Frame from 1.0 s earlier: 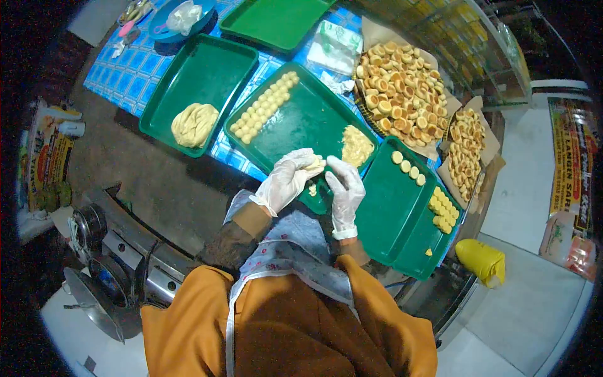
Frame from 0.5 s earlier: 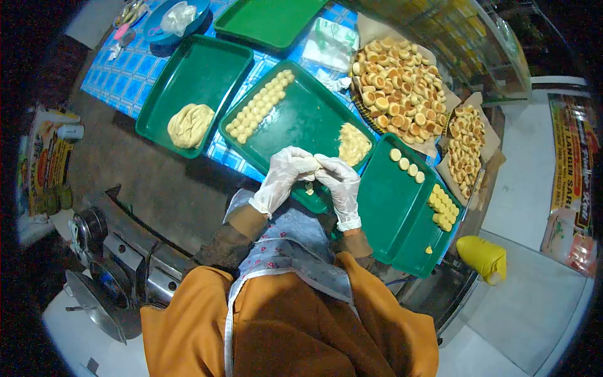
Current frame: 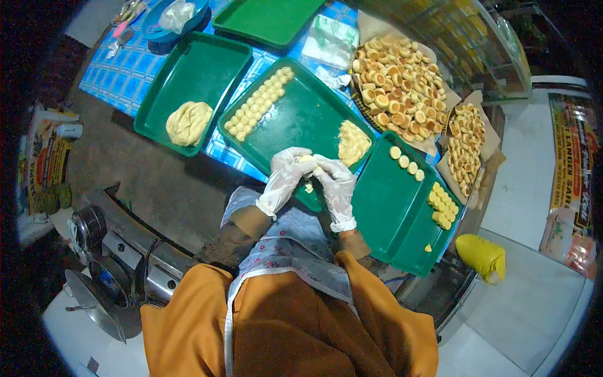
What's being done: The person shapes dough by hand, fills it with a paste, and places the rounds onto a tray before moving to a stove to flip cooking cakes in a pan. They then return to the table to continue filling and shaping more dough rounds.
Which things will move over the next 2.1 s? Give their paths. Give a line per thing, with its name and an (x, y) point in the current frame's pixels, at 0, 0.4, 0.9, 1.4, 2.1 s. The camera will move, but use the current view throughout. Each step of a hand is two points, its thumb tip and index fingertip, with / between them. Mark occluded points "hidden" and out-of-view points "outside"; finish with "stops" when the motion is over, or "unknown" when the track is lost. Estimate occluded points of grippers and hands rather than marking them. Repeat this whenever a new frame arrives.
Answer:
small pale dough round: (307, 161) (304, 161) (295, 158) (295, 160) (303, 131)
left hand: (314, 163)/(311, 155) (310, 164)/(306, 152) (291, 152)/(295, 146) (294, 154)/(300, 151) (292, 127)/(303, 119)
right hand: (316, 171)/(317, 162) (316, 169)/(317, 167) (314, 182)/(311, 182) (302, 159)/(304, 142) (353, 136)/(347, 111)

